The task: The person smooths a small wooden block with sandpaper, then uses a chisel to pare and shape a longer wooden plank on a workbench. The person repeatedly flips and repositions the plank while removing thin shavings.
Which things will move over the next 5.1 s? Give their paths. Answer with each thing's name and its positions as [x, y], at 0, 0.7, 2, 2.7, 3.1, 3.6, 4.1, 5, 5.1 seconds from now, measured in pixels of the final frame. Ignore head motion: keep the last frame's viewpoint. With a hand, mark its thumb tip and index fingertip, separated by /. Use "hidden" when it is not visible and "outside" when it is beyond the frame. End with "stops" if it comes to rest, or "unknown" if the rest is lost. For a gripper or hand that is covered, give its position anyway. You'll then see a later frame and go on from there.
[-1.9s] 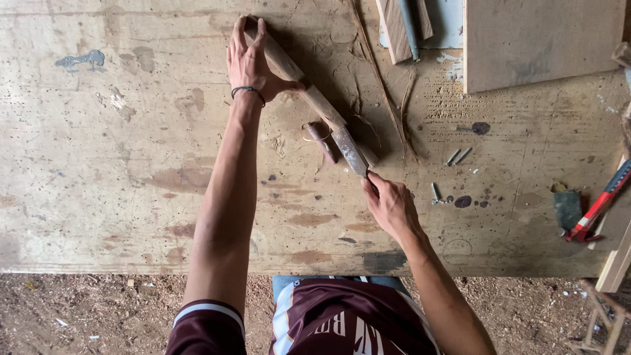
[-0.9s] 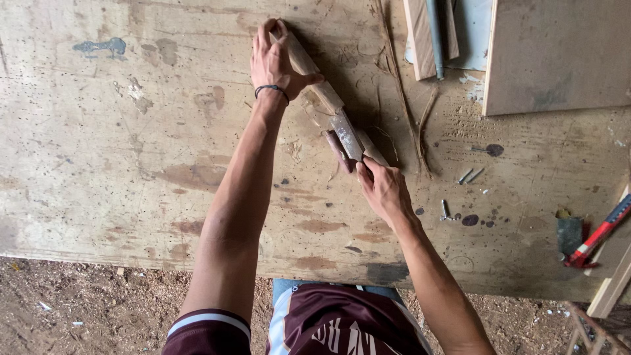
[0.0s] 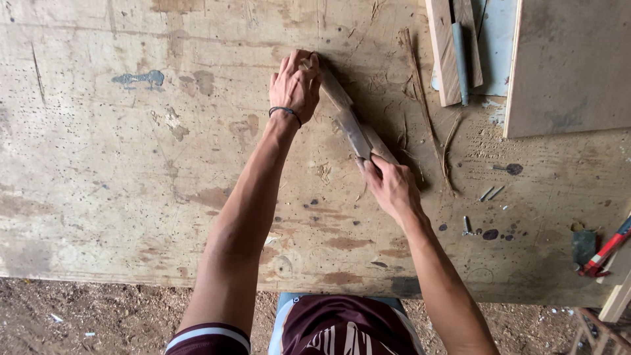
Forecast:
long narrow wooden plank: [353, 117] [362, 124] [365, 126] [358, 126] [350, 124] [351, 125] [346, 123] [340, 123] [339, 123]
chisel with wooden handle: [368, 160] [357, 141] [341, 121] [377, 184] [383, 198] [393, 212] [391, 206] [397, 224] [389, 213]
left hand: [318, 74]/[317, 65] [302, 56]/[316, 55] [303, 47]/[317, 54] [332, 122]/[332, 86] [336, 150]/[350, 122] [341, 154]/[353, 123] [354, 155]/[344, 122] [340, 130]/[335, 124] [341, 131]/[336, 127]
right hand: [368, 166]/[371, 163] [352, 146]/[361, 141] [337, 126]/[343, 126] [375, 186]/[381, 193] [381, 201]/[383, 198] [390, 217]/[398, 202] [388, 213]/[394, 201] [396, 230]/[397, 222] [390, 220]/[391, 215]

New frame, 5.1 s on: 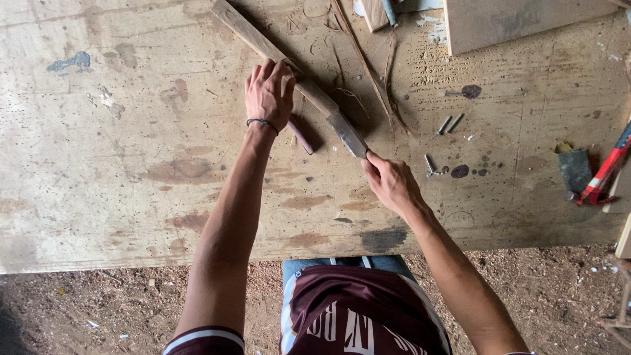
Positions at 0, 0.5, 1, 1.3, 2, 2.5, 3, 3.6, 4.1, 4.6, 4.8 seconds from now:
chisel with wooden handle: [365, 158] [337, 128] [377, 175] [383, 183] [386, 187] [385, 186] [383, 183] [382, 177] stops
left hand: [292, 78]/[287, 75] [283, 79]/[290, 70] [329, 108]/[285, 63] [339, 116]/[284, 65] [337, 115]/[284, 62] [338, 114]/[285, 62] stops
right hand: [366, 165]/[368, 160] [335, 134]/[339, 129] [376, 181]/[378, 175] [380, 188]/[382, 179] [384, 194]/[388, 188] [383, 191]/[386, 187] [381, 190]/[385, 185] [379, 182]/[382, 181] stops

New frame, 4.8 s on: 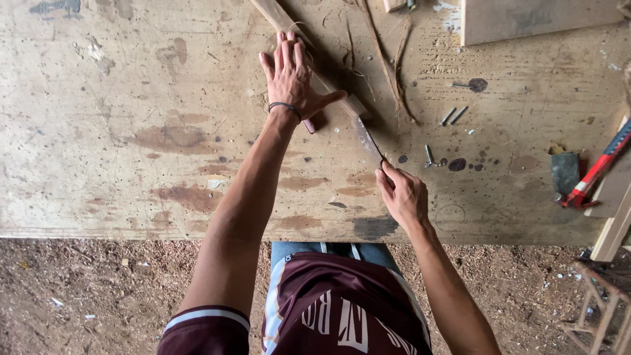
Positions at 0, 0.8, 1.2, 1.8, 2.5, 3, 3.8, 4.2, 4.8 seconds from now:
long narrow wooden plank: [303, 47] [293, 42] [286, 53] [289, 64] [295, 68] [300, 72] [307, 71] [303, 73] [293, 61]
chisel with wooden handle: [383, 167] [355, 96] [355, 116] [356, 138] [357, 138] [363, 140] [366, 147] [369, 145] [367, 135]
left hand: [344, 99]/[294, 36] [326, 135]/[323, 131] [321, 102]/[317, 104] [300, 84]/[303, 90] [298, 68]/[295, 75] [285, 49]/[289, 58] [332, 134]/[330, 109] [322, 135]/[323, 131] [326, 128]/[320, 110]
right hand: [380, 173]/[383, 168] [338, 116]/[359, 94] [333, 130]/[353, 117] [330, 151]/[346, 135] [337, 147]/[349, 141] [340, 156]/[357, 146] [349, 156]/[358, 147] [347, 157]/[362, 147] [339, 146]/[360, 139]

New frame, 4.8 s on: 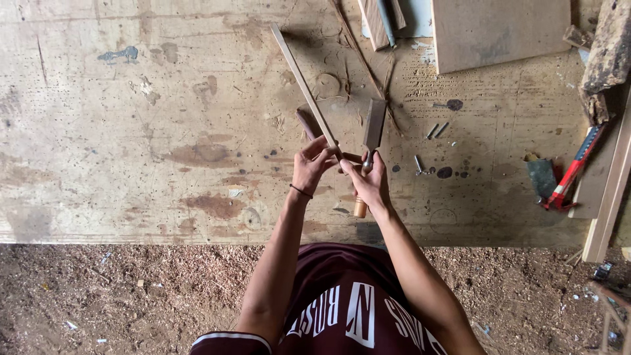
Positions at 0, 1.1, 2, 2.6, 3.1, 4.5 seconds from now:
long narrow wooden plank: [307, 94] [313, 114] [331, 122] [314, 122] [287, 138] [295, 135]
chisel with wooden handle: [369, 156] [390, 166] [413, 157] [376, 157] [366, 152] [366, 150]
small folded reddish-brown sandpaper: [309, 125] [309, 125] [309, 125] [309, 125] [309, 125] [278, 121]
left hand: [333, 149]/[328, 135] [269, 62]/[274, 67] [319, 120]/[322, 119] [332, 135]/[314, 131] [289, 140]/[296, 138] [286, 139]/[306, 145]
right hand: [344, 164]/[362, 159] [364, 186]/[382, 173] [382, 176]/[404, 165] [370, 158]/[375, 162] [364, 152]/[376, 144] [290, 126]/[278, 111]

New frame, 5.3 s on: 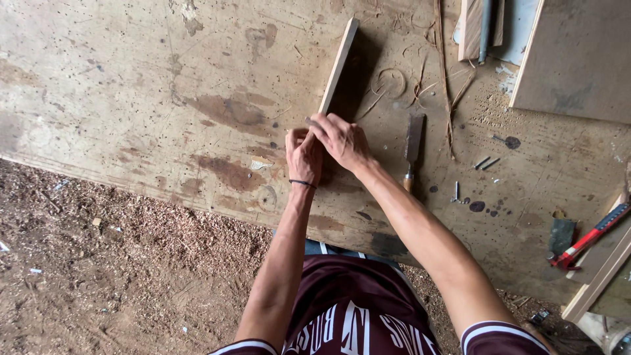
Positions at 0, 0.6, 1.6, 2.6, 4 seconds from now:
long narrow wooden plank: [331, 91] [330, 90] [333, 88] [334, 90] [366, 60]
small folded reddish-brown sandpaper: [314, 124] [330, 89] [356, 30] [331, 100] [380, 70]
left hand: [318, 140]/[317, 127] [319, 137]/[314, 124] [320, 139]/[314, 129] [321, 136]/[316, 125] [340, 131]/[328, 116]
right hand: [316, 125]/[316, 119] [326, 87]/[328, 89] [349, 23]/[351, 28] [327, 94]/[330, 96] [378, 70]/[381, 67]

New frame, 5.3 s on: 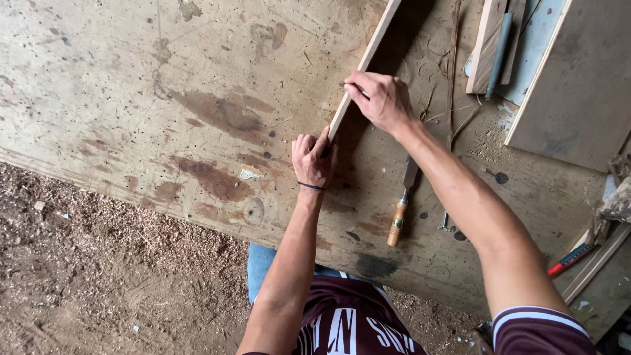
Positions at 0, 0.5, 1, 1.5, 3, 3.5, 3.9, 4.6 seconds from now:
small folded reddish-brown sandpaper: [354, 90] [339, 124] [330, 147] [332, 129] [329, 120] [364, 60] [390, 2] [347, 81]
left hand: [334, 142]/[327, 126] [336, 143]/[331, 126] [327, 139]/[307, 115] [336, 138]/[317, 118] [333, 135]/[318, 132] [335, 133]/[321, 133] [331, 133]/[318, 135] [332, 134]/[316, 131]
right hand: [350, 85]/[354, 88] [334, 117]/[337, 119] [331, 149]/[330, 145] [334, 129]/[335, 123] [328, 117]/[328, 116] [361, 45]/[360, 45] outside [339, 78]/[342, 83]

